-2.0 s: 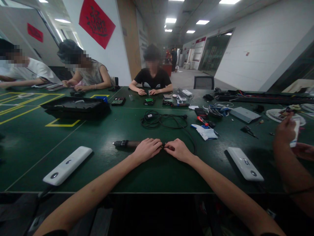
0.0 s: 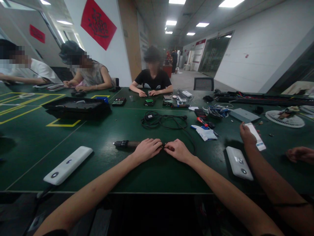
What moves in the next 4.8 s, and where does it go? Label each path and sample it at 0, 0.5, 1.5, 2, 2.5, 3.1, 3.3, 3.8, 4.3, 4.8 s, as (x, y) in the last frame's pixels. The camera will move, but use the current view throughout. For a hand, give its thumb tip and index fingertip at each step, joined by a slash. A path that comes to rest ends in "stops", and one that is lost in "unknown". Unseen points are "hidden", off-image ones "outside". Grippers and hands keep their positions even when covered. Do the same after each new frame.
black corded electric screwdriver: (137, 145) (137, 145) (137, 145) (138, 145) (130, 138) (75, 132) (77, 132) (104, 132) (139, 134) (140, 134)
left hand: (161, 149)/(162, 145) (161, 149)/(163, 145) (161, 149)/(163, 145) (161, 148)/(162, 145) (150, 140)/(154, 138) (106, 127)/(104, 127) (115, 128)/(112, 129) (144, 137)/(143, 138) (168, 155)/(171, 148) (163, 152)/(167, 147)
right hand: (166, 149)/(165, 148) (165, 149)/(165, 148) (166, 149)/(165, 148) (165, 147)/(166, 147) (165, 146)/(163, 143) (167, 148)/(163, 145) (166, 148)/(162, 145) (167, 145)/(161, 143) (164, 154)/(163, 153) (153, 162)/(152, 160)

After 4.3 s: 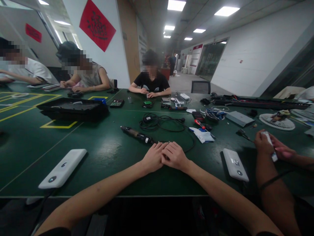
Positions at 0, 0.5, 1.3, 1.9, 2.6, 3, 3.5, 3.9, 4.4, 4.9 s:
black corded electric screwdriver: (138, 136) (139, 136) (139, 136) (139, 136) (139, 145) stops
left hand: (167, 157)/(170, 151) (162, 154)/(166, 149) (162, 154)/(165, 148) (153, 147)/(156, 139) (159, 151)/(159, 147) stops
right hand: (162, 156)/(161, 156) (152, 164)/(150, 163) (155, 161)/(153, 158) (169, 149)/(168, 148) (164, 153)/(164, 152) stops

